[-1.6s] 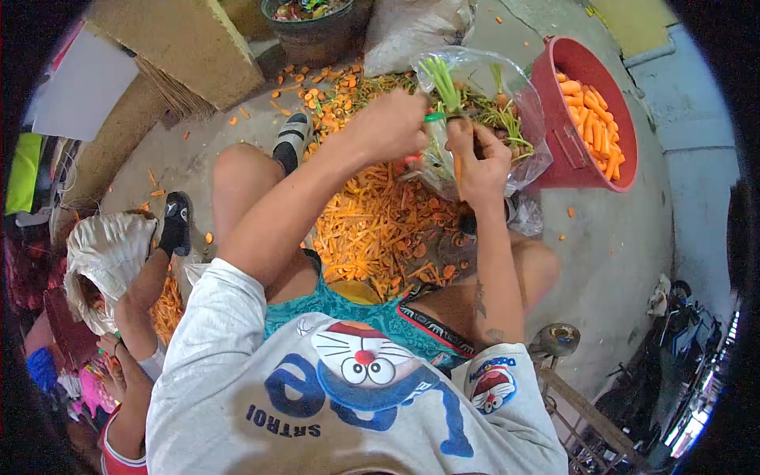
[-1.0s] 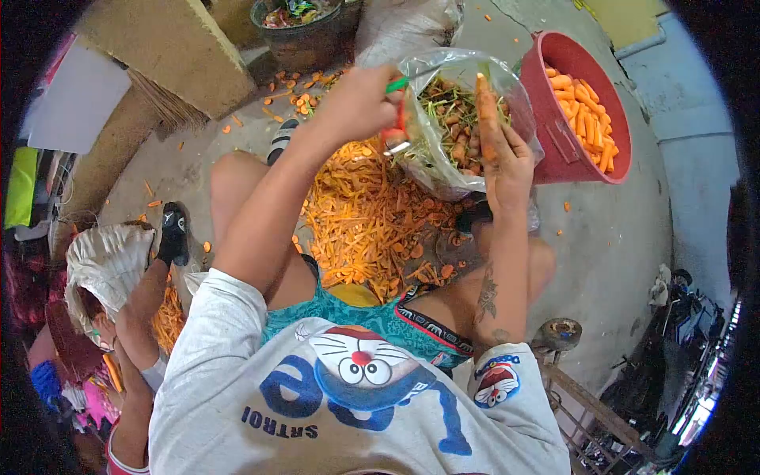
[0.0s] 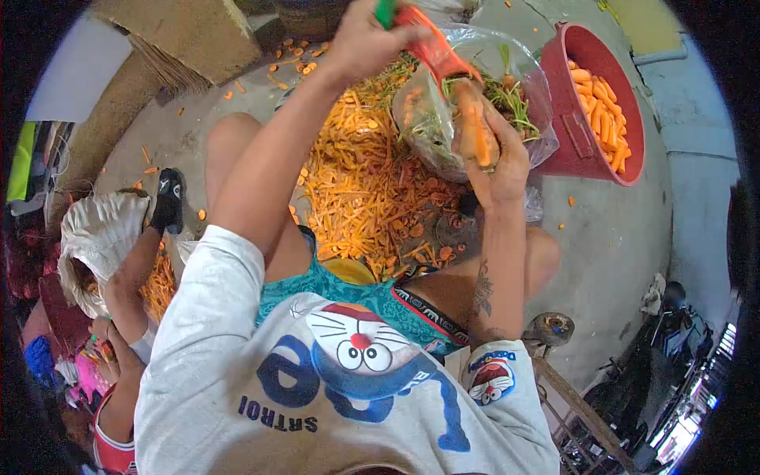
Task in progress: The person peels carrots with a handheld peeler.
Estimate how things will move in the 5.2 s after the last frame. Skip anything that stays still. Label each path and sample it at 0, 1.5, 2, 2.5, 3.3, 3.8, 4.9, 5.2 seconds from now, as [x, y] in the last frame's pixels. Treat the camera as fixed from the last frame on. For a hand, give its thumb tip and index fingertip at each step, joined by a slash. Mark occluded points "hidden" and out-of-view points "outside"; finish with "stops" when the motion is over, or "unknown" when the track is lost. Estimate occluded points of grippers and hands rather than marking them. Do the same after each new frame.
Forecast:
orange-red plastic peeler: [437, 53] [425, 42] [472, 107] [411, 22] [448, 65] [461, 98] [401, 121] [392, 114]
green-handled knife: [386, 11] [382, 12] [434, 53] [355, 4] [399, 27] [423, 53] [428, 68] [421, 63]
carrot: [476, 125] [489, 120] [493, 128] [488, 128] [494, 125] [492, 129] [541, 121] hidden
left hand: [426, 28]/[422, 24] [423, 21]/[416, 18] [470, 88]/[464, 77] [404, 8]/[398, 7] [437, 40]/[429, 33] [462, 80]/[455, 68] [410, 83]/[402, 73] [406, 78]/[393, 66]
right hand: [496, 109]/[470, 87] [506, 117]/[478, 99] [508, 120]/[484, 104] [512, 116]/[481, 101] [509, 116]/[477, 94] [515, 118]/[487, 105] [573, 116]/[541, 103] [579, 91]/[553, 85]

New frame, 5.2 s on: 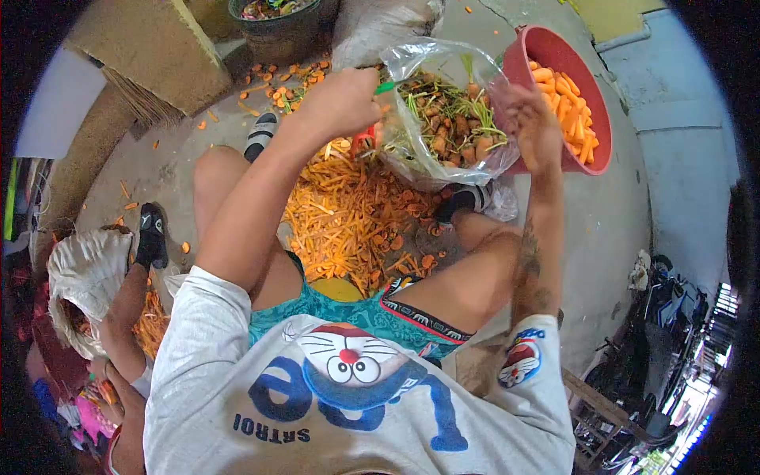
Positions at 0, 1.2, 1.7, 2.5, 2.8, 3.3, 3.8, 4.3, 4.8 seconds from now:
orange-red plastic peeler: [366, 138] [366, 141] [375, 142] [374, 150] [417, 90] [434, 113] [415, 83] [396, 66] [442, 125]
green-handled knife: [389, 87] [395, 88] [399, 89] [393, 99] [379, 47] [402, 74] [368, 46] [350, 41] [404, 82]
carrot: hidden [439, 133] [452, 137] [466, 136] [451, 141] [456, 147] [455, 151] [458, 141] [466, 153]
left hand: [377, 102]/[364, 91] [376, 105]/[372, 94] [378, 110]/[372, 100] [388, 114]/[383, 102] [416, 75]/[410, 79] [436, 90]/[429, 87] [409, 61]/[403, 60] [393, 51]/[385, 49] [434, 90]/[425, 85]
right hand: [540, 95]/[514, 92] [429, 112]/[431, 112] [448, 119]/[448, 113] [474, 128]/[459, 117] [465, 123]/[447, 109] [469, 123]/[447, 111] [469, 130]/[443, 120] [472, 129]/[444, 120] [478, 131]/[455, 117]

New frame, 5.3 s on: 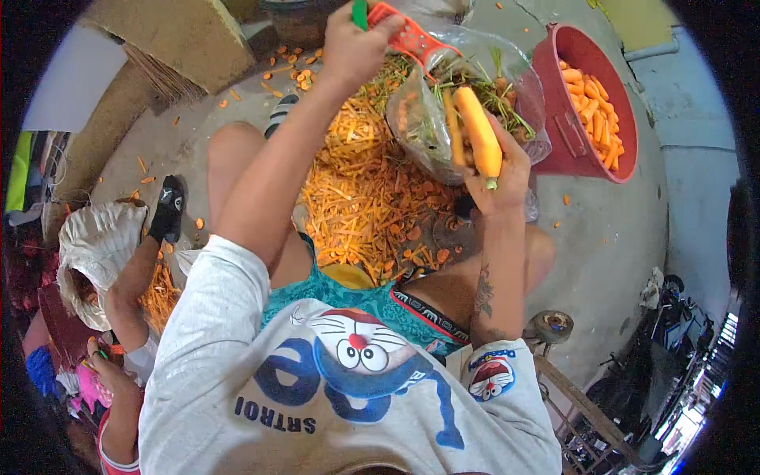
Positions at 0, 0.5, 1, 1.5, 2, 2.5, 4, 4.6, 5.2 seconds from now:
orange-red plastic peeler: [407, 36] [474, 126] [421, 41] [447, 77] [437, 144] [408, 142] [396, 130] [363, 114] [364, 112]
green-handled knife: [360, 12] [435, 78] [373, 16] [401, 42] [456, 101] [437, 91] [421, 82] [387, 59] [388, 60]
carrot: [479, 132] [489, 132] [480, 133] [486, 129] [479, 131] [498, 130] hidden hidden hidden
left hand: [411, 25]/[399, 25] [478, 96]/[472, 85] [422, 22]/[411, 17] [447, 59]/[437, 53] [433, 110]/[428, 94] [412, 105]/[410, 88] [404, 95]/[393, 84] [370, 71]/[363, 60] [371, 74]/[370, 61]
right hand: [499, 118]/[471, 107] [502, 118]/[477, 101] [500, 121]/[472, 106] [501, 123]/[469, 108] [473, 122]/[468, 127] [519, 113]/[491, 103] [564, 104]/[533, 90] [472, 157]/[472, 151] [469, 151]/[477, 143]

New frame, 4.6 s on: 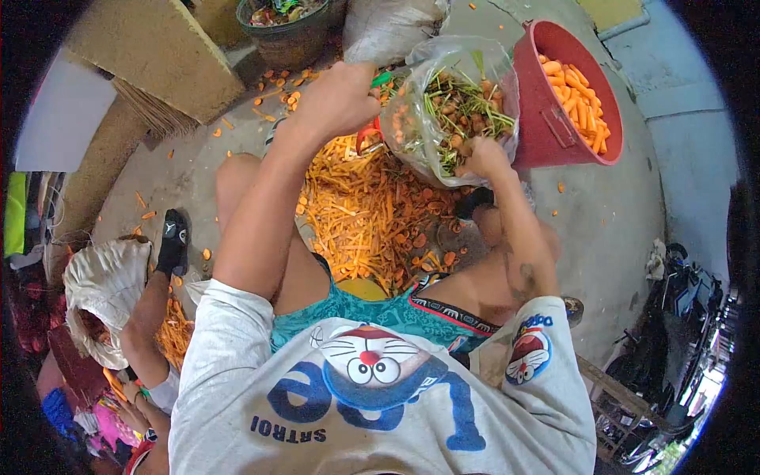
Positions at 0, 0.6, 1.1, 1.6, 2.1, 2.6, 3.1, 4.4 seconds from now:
orange-red plastic peeler: [369, 133] [369, 131] [378, 146] [387, 139] [394, 134] hidden hidden [430, 81]
green-handled knife: [386, 78] [387, 79] [412, 96] [458, 137] [434, 102] [430, 94] [447, 127] [384, 51]
carrot: hidden [471, 148] [489, 121] [485, 141] [483, 146] [473, 142] [464, 136] [476, 134]
left hand: [371, 92]/[363, 82] [372, 94]/[369, 82] [395, 109]/[385, 98] [437, 144]/[436, 127] [422, 109]/[415, 105] [415, 105]/[410, 97] [424, 134]/[419, 120] [425, 67]/[417, 69]
right hand: [469, 161]/[468, 155] [466, 156]/[473, 147] [501, 110]/[481, 103] [491, 135]/[472, 124] [486, 149]/[475, 141] [481, 137]/[470, 132] [478, 129]/[461, 126] [487, 119]/[467, 108]

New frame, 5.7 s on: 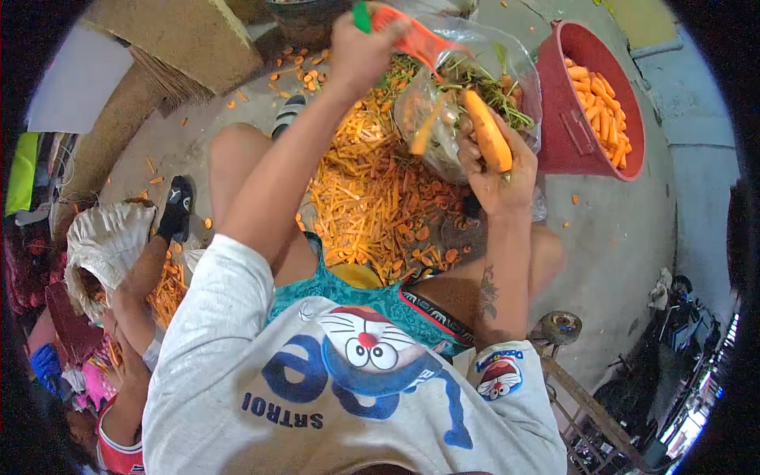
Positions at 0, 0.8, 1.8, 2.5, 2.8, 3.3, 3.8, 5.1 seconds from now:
orange-red plastic peeler: [416, 39] [473, 109] [435, 55] [420, 53] [407, 149] [442, 141] [388, 120] [406, 129]
green-handled knife: [361, 15] [428, 69] [379, 28] [387, 24] [440, 100] [465, 102] [412, 56] [445, 72]
carrot: [488, 131] [497, 136] [490, 132] [488, 131] [480, 127] [491, 115] hidden hidden
left hand: [409, 25]/[402, 24] [460, 72]/[453, 60] [429, 37]/[423, 32] [409, 22]/[404, 14] [423, 109]/[421, 95] [440, 112]/[444, 96] [393, 72]/[388, 60] [423, 88]/[410, 73]
right hand: [505, 121]/[474, 103] [509, 119]/[479, 101] [508, 121]/[481, 103] [503, 121]/[475, 106] [479, 127]/[481, 123] [491, 117]/[495, 101] [619, 100]/[597, 83] [480, 87]/[498, 78]

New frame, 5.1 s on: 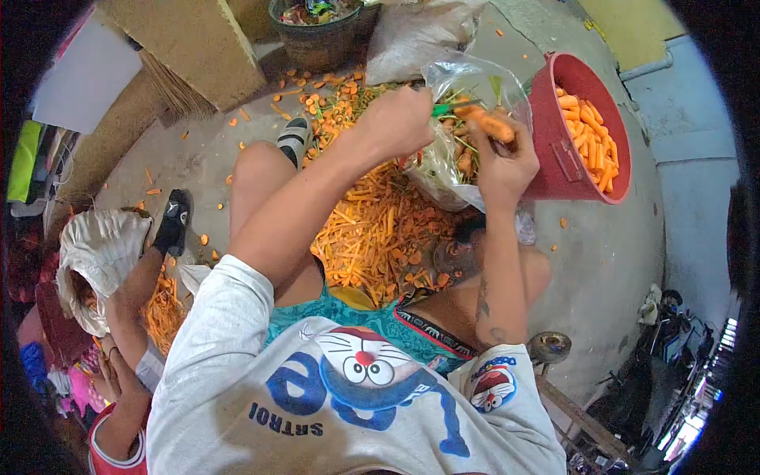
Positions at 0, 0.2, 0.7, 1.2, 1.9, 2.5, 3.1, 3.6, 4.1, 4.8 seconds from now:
orange-red plastic peeler: [410, 159] [387, 155] [412, 153] [428, 155] [451, 110] [431, 80] [472, 150] [420, 74] [471, 147] [469, 148]
green-handled knife: [446, 108] [421, 104] [431, 104] [445, 110] [408, 66] [387, 50] [438, 105] [370, 50] [434, 110] [432, 108]
carrot: [488, 123] [482, 133] [503, 133] [491, 133] [484, 141] [477, 161] [490, 172] [479, 164] [487, 167] [485, 172]
left hand: [426, 122]/[415, 107] [407, 123]/[400, 116] [413, 122]/[403, 117] [433, 121]/[426, 112] [449, 94]/[439, 91] [431, 66]/[422, 60] [468, 113]/[459, 102] [417, 54]/[412, 57] [479, 133]/[469, 118] [467, 118]/[460, 110]
right hand: [478, 124]/[495, 115] [470, 137]/[489, 135] [499, 133]/[507, 131] [503, 137]/[490, 125] [497, 135]/[478, 115] [496, 151]/[471, 130] [501, 143]/[477, 130] [498, 155]/[473, 143] [497, 141]/[472, 127] [497, 149]/[474, 135]

